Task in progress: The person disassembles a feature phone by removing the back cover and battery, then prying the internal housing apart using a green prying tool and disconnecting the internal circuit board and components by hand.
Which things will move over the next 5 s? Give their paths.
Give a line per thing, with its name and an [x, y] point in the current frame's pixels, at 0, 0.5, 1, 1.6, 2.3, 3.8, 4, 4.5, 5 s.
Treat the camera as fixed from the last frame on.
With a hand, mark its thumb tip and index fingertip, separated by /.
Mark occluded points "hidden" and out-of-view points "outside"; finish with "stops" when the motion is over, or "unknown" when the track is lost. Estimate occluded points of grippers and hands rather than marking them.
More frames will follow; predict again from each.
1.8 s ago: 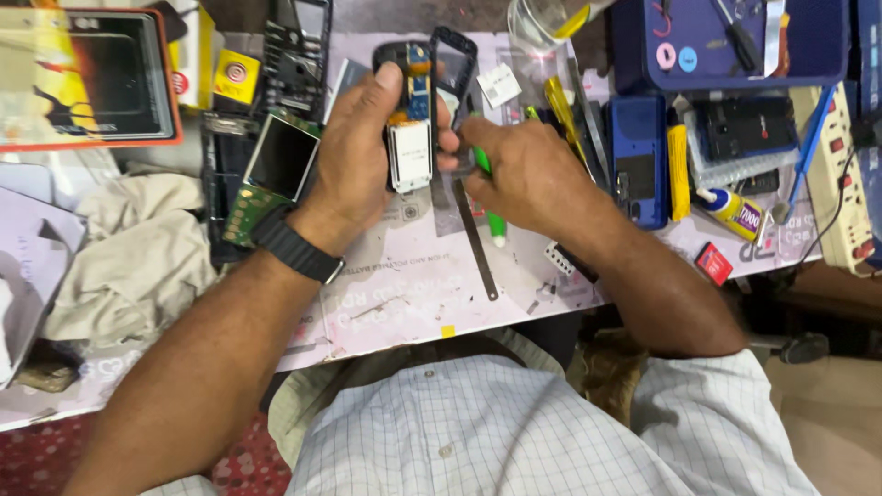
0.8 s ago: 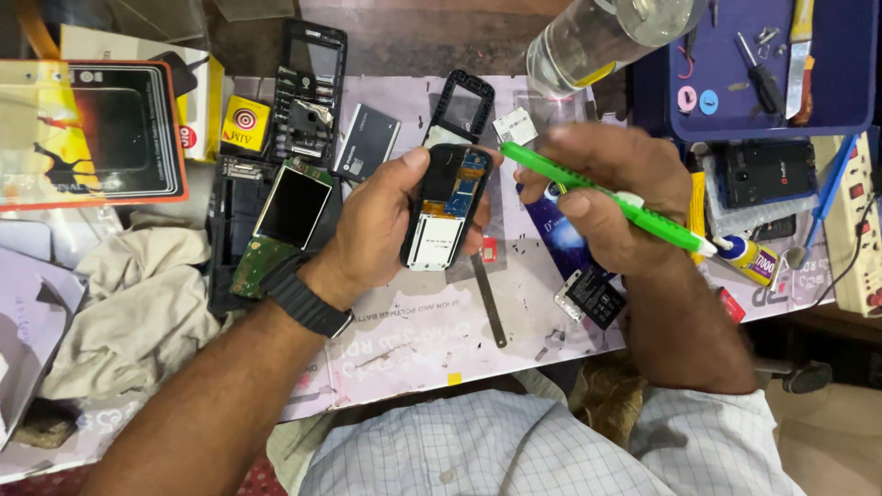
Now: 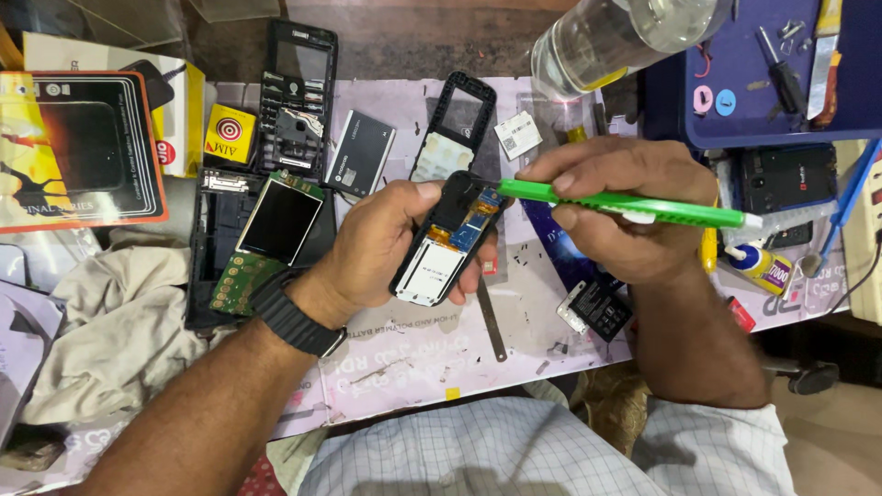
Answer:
green utility knife (prying tool): [623, 205] [607, 223] [611, 210] [635, 214] [644, 223] [659, 165] [675, 160] [614, 172] [604, 207]
black phone rear housing: [446, 236] [448, 246] [454, 252] [457, 255] [474, 258] [465, 238] [424, 184] [431, 171] [434, 174]
blue phone circuit board with attached screen: [451, 240] [452, 250] [458, 254] [461, 259] [467, 269] [468, 243] [429, 189] [437, 175] [439, 178]
left hand: [427, 183]/[491, 222] [444, 191]/[493, 241] [453, 197]/[497, 240] [465, 213]/[494, 248] [477, 238]/[496, 263] [460, 195]/[493, 219] [398, 143]/[454, 154] [404, 161]/[448, 123] [407, 168]/[445, 117]
right hand: [558, 205]/[565, 177] [539, 217]/[539, 204] [529, 222]/[535, 202] [544, 225]/[549, 214] [561, 243]/[555, 225] [572, 187]/[581, 169] [569, 169]/[587, 148] [534, 158]/[545, 141] [513, 178]/[550, 157]

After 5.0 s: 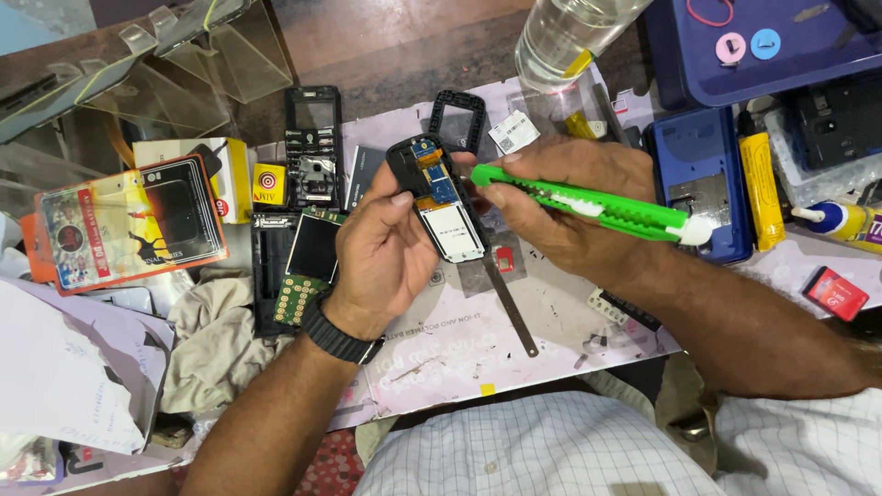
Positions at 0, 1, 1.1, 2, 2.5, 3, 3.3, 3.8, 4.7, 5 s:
green utility knife (prying tool): [590, 204] [573, 216] [563, 223] [578, 178] [579, 143] [575, 126] [578, 128] [612, 90] [542, 156] [542, 156]
black phone rear housing: [434, 197] [436, 196] [437, 194] [431, 194] [428, 198] [427, 199] [428, 205] [424, 201] [405, 193] [404, 186]
blue phone circuit board with attached screen: [440, 200] [445, 199] [446, 197] [438, 196] [433, 202] [434, 204] [435, 210] [431, 204] [415, 194] [414, 189]
left hand: [406, 196]/[438, 145] [410, 200]/[436, 149] [409, 199]/[438, 147] [379, 175]/[438, 151] [373, 166]/[449, 159] [377, 169]/[443, 156] [378, 174]/[442, 160] [378, 173]/[438, 159] [365, 169]/[405, 143] [376, 170]/[400, 142]
right hand: [491, 190]/[517, 165] [486, 189]/[513, 169] [477, 192]/[505, 172] [491, 168]/[508, 153] [503, 151]/[511, 140] [511, 135]/[515, 132] [508, 137]/[515, 134] [567, 172]/[584, 124] [433, 268]/[435, 169] [417, 258]/[421, 163]

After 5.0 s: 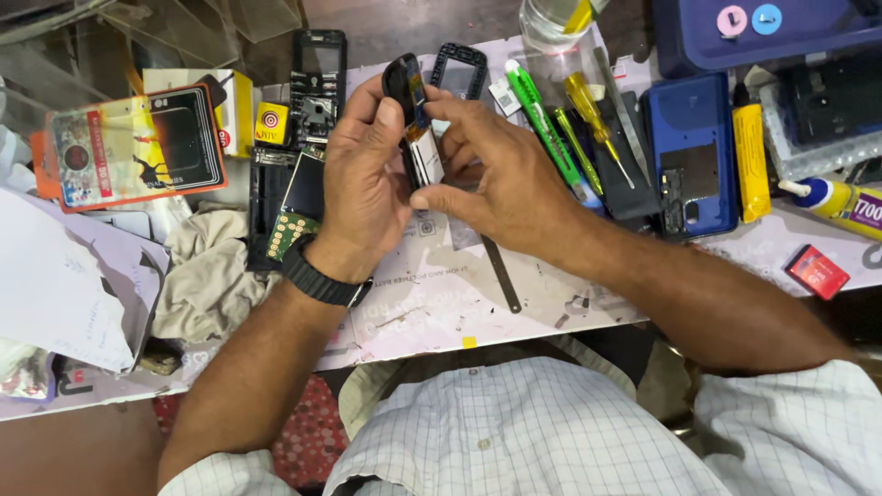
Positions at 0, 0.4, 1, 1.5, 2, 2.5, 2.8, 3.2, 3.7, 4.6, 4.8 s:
black phone rear housing: [411, 124] [418, 118] [430, 117] [444, 117] [452, 139] [430, 122] [414, 131] [423, 143] [434, 156] [431, 148] [428, 143]
blue phone circuit board with attached screen: [420, 128] [432, 127] [446, 127] [466, 131] [469, 137] [446, 130] [427, 137] [434, 145] [444, 158] stops
left hand: [384, 102]/[410, 80] [403, 108]/[414, 77] [425, 121]/[414, 76] [431, 125]/[437, 105] [434, 127]/[445, 110] [416, 121]/[425, 107] [406, 124]/[419, 104] [416, 126]/[432, 109] [427, 130]/[447, 118] [416, 118]/[445, 121] [406, 113]/[440, 121]
right hand: [418, 202]/[429, 102] [433, 186]/[438, 112] [446, 178]/[452, 105] [460, 179]/[477, 95] [469, 181]/[494, 98] [459, 177]/[458, 74] [447, 190]/[435, 69] [448, 176]/[429, 77] [477, 148]/[458, 92] [473, 120]/[465, 92] [462, 125]/[449, 78]

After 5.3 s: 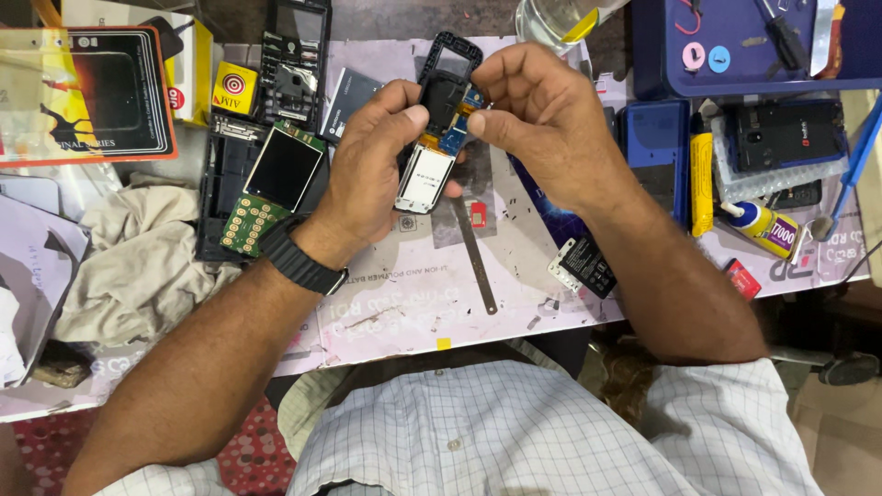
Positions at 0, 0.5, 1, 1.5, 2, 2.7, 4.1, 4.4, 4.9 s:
black phone rear housing: [429, 138] [424, 133] [433, 130] [426, 132] [422, 123] [430, 123] [388, 91] [399, 110] [415, 102]
blue phone circuit board with attached screen: [441, 147] [439, 143] [448, 147] [441, 147] [437, 144] [441, 144] [515, 102] [497, 104] [494, 99]
left hand: [418, 108]/[444, 111] [428, 103]/[447, 99] [420, 99]/[450, 97] [408, 96]/[442, 102] [404, 91]/[440, 86] [403, 95]/[439, 72] [396, 83]/[402, 55] [413, 100]/[397, 58] [421, 104]/[411, 55]
right hand: [472, 119]/[473, 81] [470, 125]/[465, 81] [472, 132]/[483, 95] [461, 148]/[467, 84] [447, 154]/[466, 76] [454, 156]/[464, 71] [532, 110]/[529, 13] [511, 116]/[511, 21] [505, 116]/[509, 25]

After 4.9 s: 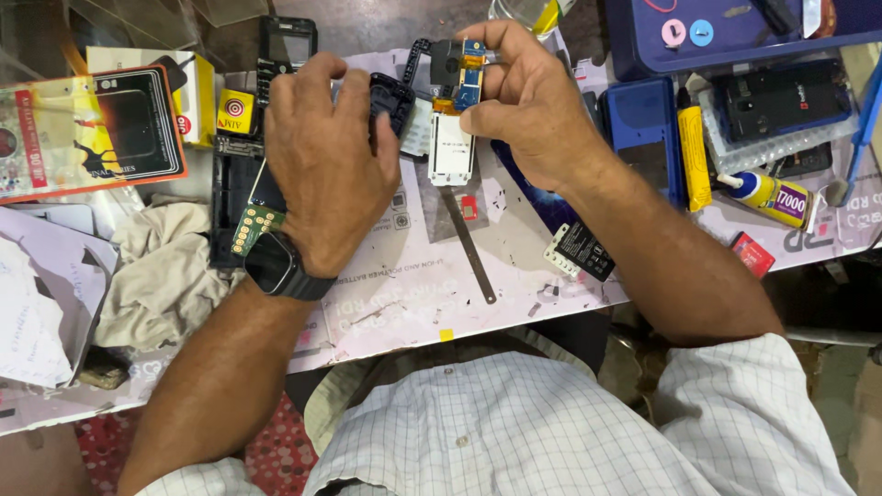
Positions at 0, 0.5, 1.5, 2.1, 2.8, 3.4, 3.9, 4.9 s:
black phone rear housing: [384, 121] [369, 89] stops
blue phone circuit board with attached screen: [453, 110] [429, 122] [399, 101] [407, 104] [407, 106] [421, 128] [430, 136] [427, 144]
left hand: [384, 121]/[367, 80] [419, 127]/[433, 99] [380, 103]/[393, 69] [386, 143]/[402, 64] [394, 152]/[409, 69] [416, 142]/[429, 88] [418, 148]/[429, 81] [448, 168]/[414, 111]
right hand: [464, 124]/[457, 43] [440, 134]/[436, 59] [442, 142]/[456, 98] [435, 169]/[425, 127] [441, 151]/[419, 130] [446, 101]/[445, 84] [451, 105]/[444, 59] [445, 122]/[440, 83]

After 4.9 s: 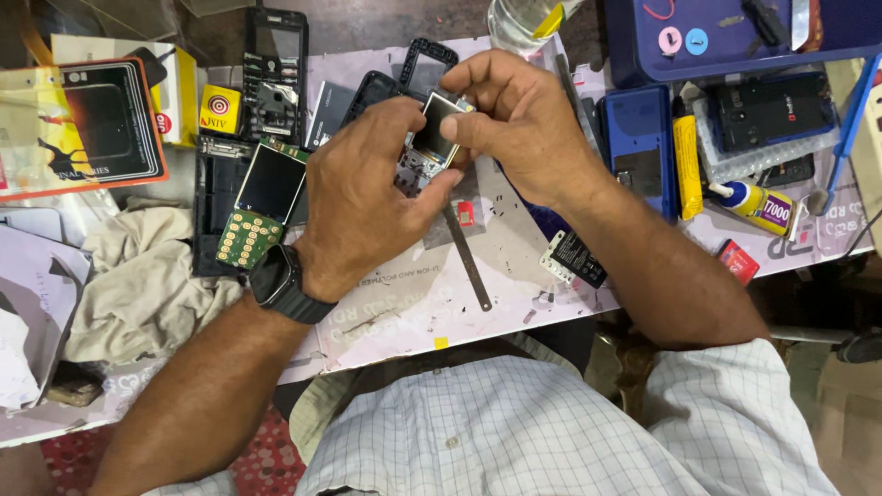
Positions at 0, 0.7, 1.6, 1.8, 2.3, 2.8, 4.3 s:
blue phone circuit board with attached screen: [430, 149] [410, 140] [392, 136] [396, 136] [391, 139] stops
left hand: [452, 175]/[420, 116] [411, 143]/[414, 108] [362, 144]/[382, 87] [364, 141]/[390, 86] [374, 134]/[400, 57] [369, 117]/[409, 78] [374, 141]/[418, 101]
right hand: [448, 126]/[444, 86] [477, 115]/[453, 81] [439, 177]/[434, 184] [439, 176]/[434, 183] [436, 176]/[431, 181] [434, 167]/[423, 179] [441, 209]/[431, 202]

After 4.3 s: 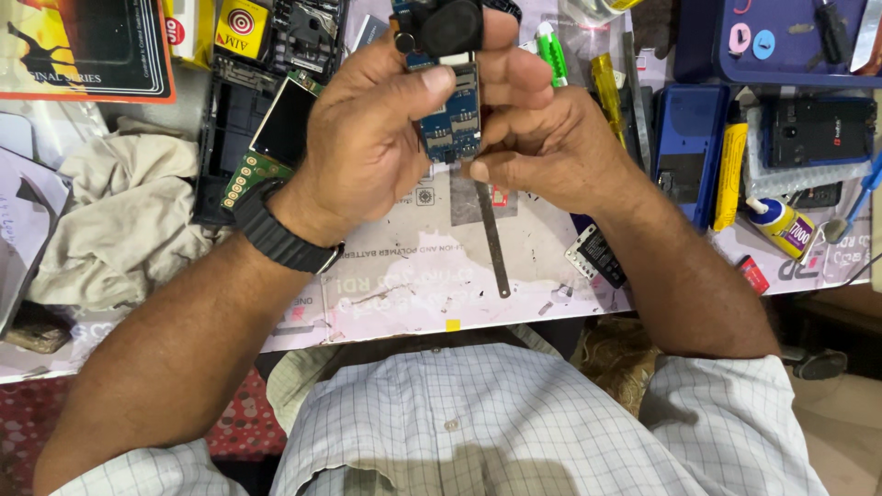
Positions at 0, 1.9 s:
left hand: [438, 74]/[496, 34] [431, 31]/[489, 10]
right hand: [478, 170]/[468, 160] outside

